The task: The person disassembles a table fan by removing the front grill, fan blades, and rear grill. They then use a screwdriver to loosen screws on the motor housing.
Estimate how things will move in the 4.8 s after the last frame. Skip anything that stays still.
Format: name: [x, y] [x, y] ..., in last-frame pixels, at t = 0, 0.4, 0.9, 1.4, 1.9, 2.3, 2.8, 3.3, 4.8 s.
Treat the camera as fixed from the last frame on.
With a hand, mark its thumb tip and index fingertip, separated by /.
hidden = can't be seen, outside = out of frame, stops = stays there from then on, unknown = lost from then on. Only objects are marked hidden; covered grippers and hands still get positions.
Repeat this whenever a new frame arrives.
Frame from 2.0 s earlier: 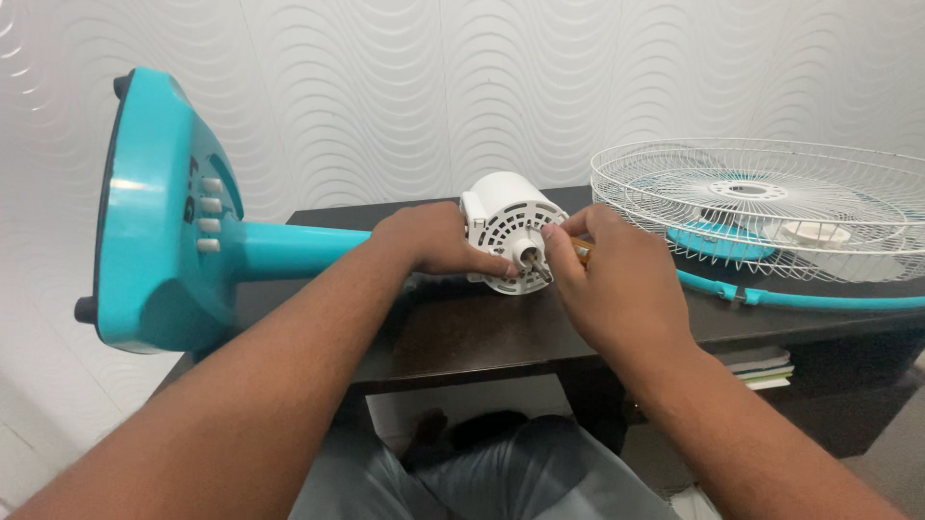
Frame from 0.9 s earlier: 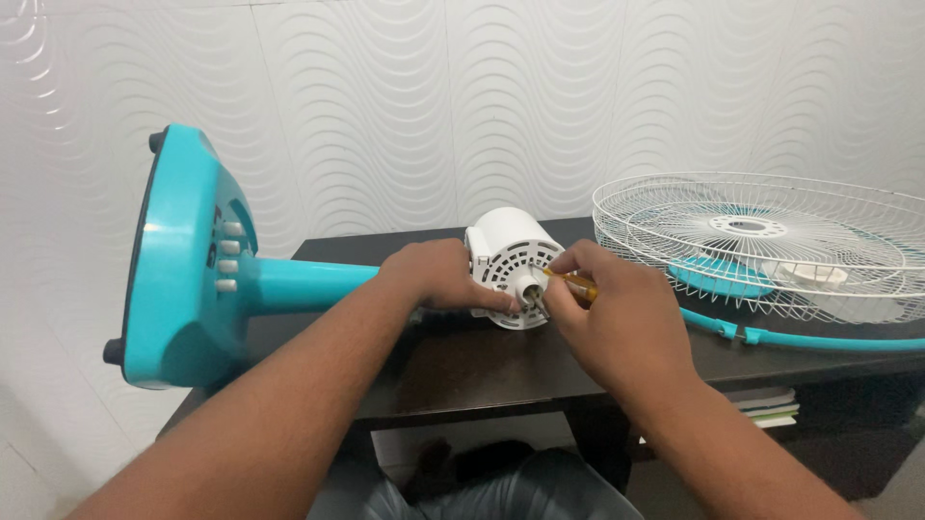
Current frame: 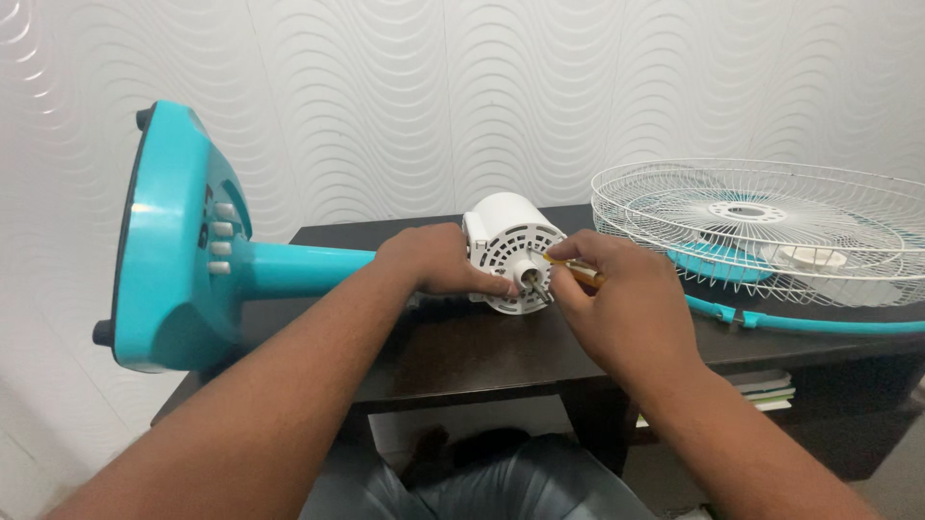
yellow-handled screwdriver: [575, 270] [580, 273] [579, 275] [592, 262] [561, 218] [557, 206] stops
right hand: [550, 268]/[559, 253] [558, 264]/[567, 258] [558, 272]/[561, 258] [570, 254]/[572, 241] [528, 258]/[551, 270] [535, 249]/[545, 253] stops

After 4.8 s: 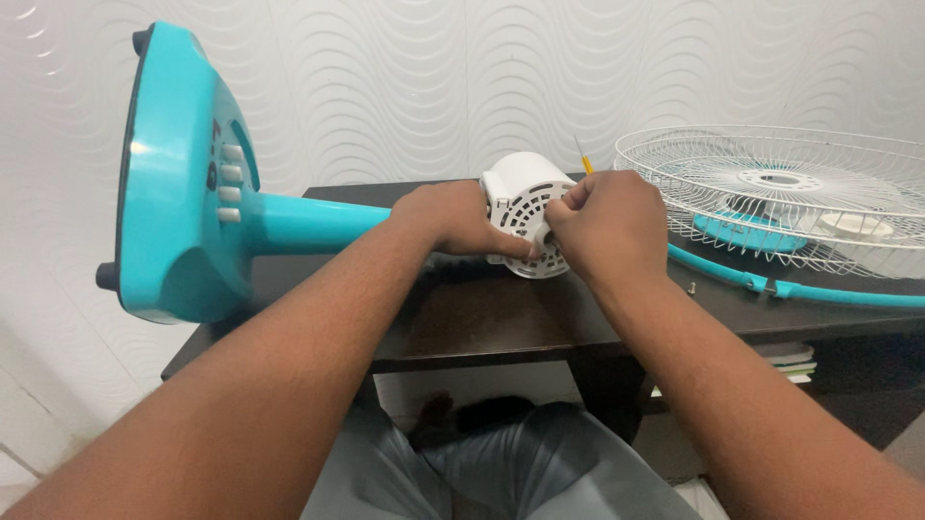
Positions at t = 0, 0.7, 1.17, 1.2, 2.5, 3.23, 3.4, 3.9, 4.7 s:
yellow-handled screwdriver: [588, 166] [589, 165] [584, 170] [584, 169] [590, 164] [582, 157] [583, 152] [569, 152] [716, 191]
right hand: [554, 211]/[564, 219] [553, 216]/[566, 220] [550, 210]/[564, 220] [551, 210]/[564, 220] [552, 217]/[569, 218] [559, 219]/[571, 209] [560, 216]/[569, 204] [556, 216]/[569, 210] [692, 230]/[680, 226]

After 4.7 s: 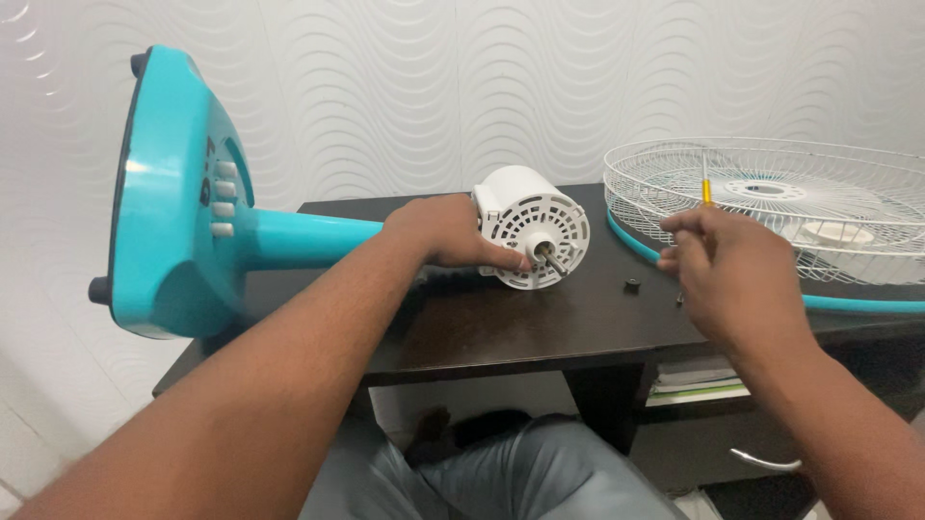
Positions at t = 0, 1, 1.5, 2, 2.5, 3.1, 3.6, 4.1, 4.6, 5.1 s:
yellow-handled screwdriver: [707, 194] [734, 255] [734, 262] [733, 265] [682, 229] [559, 298] [574, 293] [578, 295] [579, 293] [567, 289]
left hand: [525, 276]/[490, 237] [516, 281]/[494, 244] [520, 281]/[492, 247] [520, 282]/[494, 244] [518, 280]/[495, 246] [540, 237]/[501, 245] [542, 228]/[506, 244] [540, 219]/[501, 248] stops
right hand: [684, 232]/[672, 229] [710, 300]/[713, 292] [707, 305]/[709, 303] [712, 309]/[717, 300] [675, 276]/[661, 234] [579, 305]/[584, 305] [602, 293]/[587, 318] [601, 287]/[588, 319] [604, 285]/[591, 320] [573, 283]/[557, 306]

